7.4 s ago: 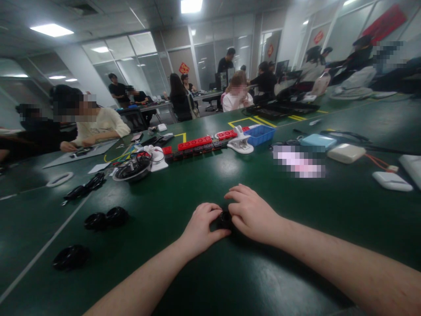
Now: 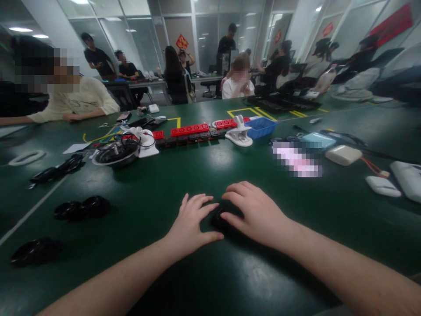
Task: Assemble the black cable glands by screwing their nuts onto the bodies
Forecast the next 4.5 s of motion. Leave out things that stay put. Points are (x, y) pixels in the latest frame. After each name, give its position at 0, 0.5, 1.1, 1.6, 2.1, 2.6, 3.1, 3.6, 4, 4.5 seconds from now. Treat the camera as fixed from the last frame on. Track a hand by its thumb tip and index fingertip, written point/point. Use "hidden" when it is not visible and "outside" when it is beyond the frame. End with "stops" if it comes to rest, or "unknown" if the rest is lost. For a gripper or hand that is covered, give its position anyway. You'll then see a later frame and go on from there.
left hand: (220, 235)/(218, 206) (222, 232)/(222, 214) (221, 229)/(221, 216) (218, 228)/(219, 214) (219, 228)/(218, 214) (219, 227)/(218, 213) (218, 227)/(218, 214) (218, 227)/(218, 215) (220, 228)/(219, 213) (222, 230)/(218, 215)
right hand: (224, 214)/(222, 202) (220, 220)/(220, 211) (220, 223)/(212, 224) (219, 227)/(222, 232) (218, 216)/(224, 215) (217, 225)/(222, 210) (219, 223)/(220, 210) (219, 223)/(218, 208) (220, 222)/(218, 211) (221, 220)/(217, 211)

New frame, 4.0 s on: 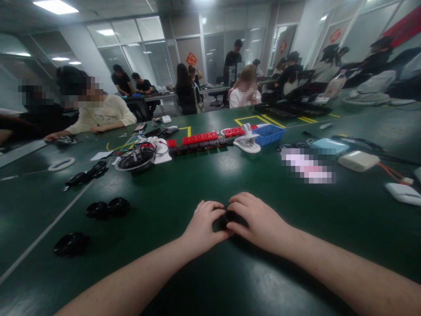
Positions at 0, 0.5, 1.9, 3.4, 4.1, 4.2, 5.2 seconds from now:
left hand: (230, 231)/(230, 216) (232, 233)/(229, 219) (227, 229)/(229, 218) (231, 230)/(231, 217) (229, 231)/(229, 219) (230, 231)/(229, 219) (223, 216)/(211, 230)
right hand: (231, 224)/(229, 214) (232, 222)/(227, 214) (228, 229)/(229, 236) (227, 225)/(233, 214) (228, 232)/(226, 214) stops

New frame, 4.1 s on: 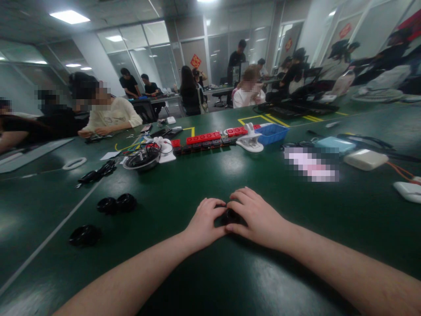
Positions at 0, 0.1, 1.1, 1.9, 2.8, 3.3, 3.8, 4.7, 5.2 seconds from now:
left hand: (231, 228)/(231, 215) (231, 227)/(231, 216) (224, 211)/(212, 225) (219, 221)/(226, 200) (230, 227)/(230, 214) stops
right hand: (228, 227)/(227, 210) (229, 225)/(227, 210) (228, 219)/(227, 211) (229, 215)/(228, 208) (234, 215)/(226, 211) (230, 221)/(223, 220) (232, 217)/(234, 227) (230, 214)/(236, 211) (228, 226)/(231, 211)

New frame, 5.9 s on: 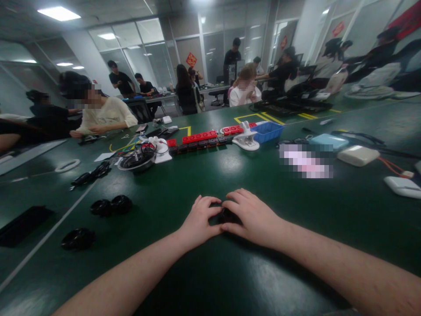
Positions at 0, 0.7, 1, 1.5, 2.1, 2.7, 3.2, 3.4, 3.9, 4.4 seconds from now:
right hand: (224, 226)/(224, 210) (225, 219)/(225, 210) (225, 220)/(225, 210) (227, 219)/(222, 212) (224, 223)/(223, 228) (226, 216)/(229, 223) (224, 214)/(231, 212) (223, 218)/(230, 211) (223, 221)/(226, 211) (224, 225)/(222, 213)

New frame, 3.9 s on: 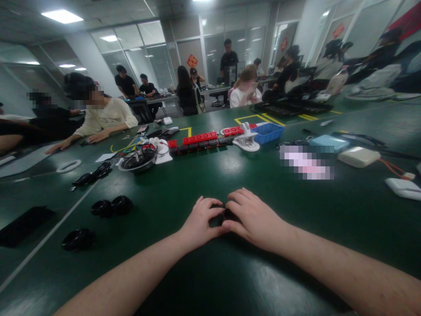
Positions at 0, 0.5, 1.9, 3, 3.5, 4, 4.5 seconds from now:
right hand: (223, 222)/(226, 213) (225, 226)/(222, 214) (227, 220)/(225, 212) (226, 219)/(222, 212) (227, 219)/(222, 212) (226, 219)/(221, 212) (227, 219)/(215, 212)

